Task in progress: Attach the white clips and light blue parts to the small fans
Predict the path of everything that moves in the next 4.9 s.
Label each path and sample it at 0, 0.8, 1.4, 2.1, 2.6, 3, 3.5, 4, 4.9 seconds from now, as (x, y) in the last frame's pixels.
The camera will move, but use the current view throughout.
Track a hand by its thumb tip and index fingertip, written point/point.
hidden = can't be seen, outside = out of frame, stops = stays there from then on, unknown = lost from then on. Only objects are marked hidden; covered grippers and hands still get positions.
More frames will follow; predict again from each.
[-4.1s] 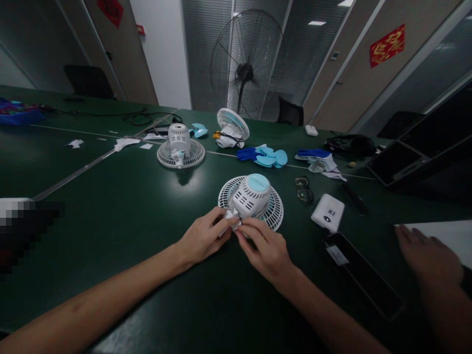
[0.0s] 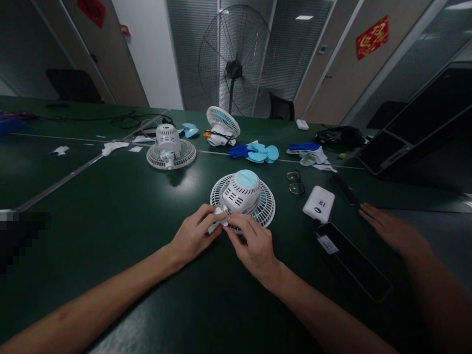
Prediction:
right hand: (230, 228)/(226, 223) (229, 227)/(227, 222) (231, 230)/(222, 219) (231, 230)/(223, 224) (228, 222)/(231, 222) (231, 230)/(225, 222) (229, 223)/(228, 226) (229, 225)/(227, 228) (229, 219)/(228, 234)

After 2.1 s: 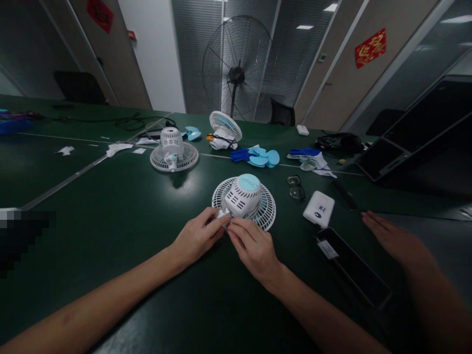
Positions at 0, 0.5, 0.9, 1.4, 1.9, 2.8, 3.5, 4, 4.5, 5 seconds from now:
small white fan with light blue cap: (244, 200) (244, 199) (244, 199) (243, 198) (244, 200) (244, 199) (243, 198) (198, 204) (152, 183) (106, 163)
left hand: (221, 227)/(229, 218) (221, 226)/(229, 218) (222, 227)/(228, 219) (221, 226)/(228, 218) (222, 226)/(228, 219) (221, 226)/(228, 219) (221, 227)/(228, 220) (155, 231)/(168, 215) unknown
right hand: (234, 232)/(225, 226) (230, 224)/(234, 224) (233, 232)/(228, 225) (231, 225)/(230, 229) (231, 228)/(229, 231) (231, 221)/(230, 236) (232, 220)/(233, 235) (239, 228)/(238, 240) (235, 231)/(235, 241) (234, 233)/(235, 245)

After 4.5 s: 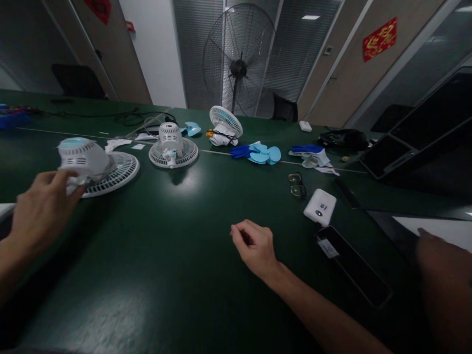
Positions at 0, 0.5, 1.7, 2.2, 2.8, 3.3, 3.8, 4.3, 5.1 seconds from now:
small white fan with light blue cap: (147, 179) (100, 158) stops
small white fan without cap: (173, 147) (173, 147) (176, 146) (205, 170) (246, 195) stops
white plastic clip: hidden hidden (180, 173) (199, 200) (195, 206) (201, 234) (196, 231) (213, 232) (207, 208)
light blue knob screw: hidden hidden (201, 169) (207, 199) (209, 219) (212, 238) (223, 251) (254, 217) (241, 223)
right hand: (234, 228)/(233, 239) (232, 231)/(233, 243) (229, 236)/(229, 245) (234, 223)/(230, 217) (226, 243)/(222, 242) (218, 245)/(209, 223) (226, 254)/(221, 247) (255, 218)/(252, 214) (242, 225)/(238, 221)

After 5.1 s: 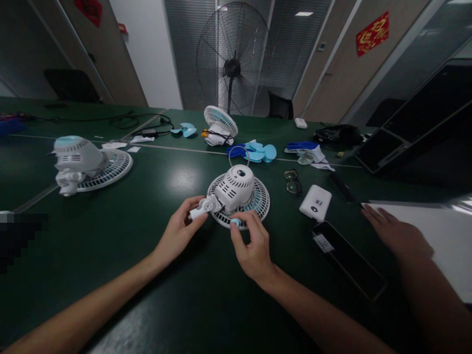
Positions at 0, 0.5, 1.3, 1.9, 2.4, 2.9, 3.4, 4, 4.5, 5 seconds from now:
white plastic clip: (201, 208) (217, 215) (220, 219) (216, 215) (221, 222) (220, 220) (218, 219) (218, 220) (218, 217) (218, 222)
light blue knob screw: (236, 222) (234, 220) (238, 215) (226, 223) (233, 214) (229, 215) (229, 215) (225, 217) stops
left hand: (207, 214)/(207, 200) (214, 220)/(217, 207) (217, 227)/(219, 214) (215, 223)/(216, 209) (217, 224)/(220, 213) (218, 225)/(220, 213) (220, 224)/(217, 212) (221, 223)/(228, 210) (220, 223)/(228, 212) (224, 225)/(230, 214)
right hand: (236, 225)/(231, 220) (239, 222)/(227, 207) (245, 218)/(234, 206) (237, 222)/(227, 212) (241, 218)/(231, 208) (238, 219)/(228, 211) (236, 220)/(227, 210) (234, 223)/(224, 211) (233, 221)/(227, 220) (230, 221)/(230, 216)

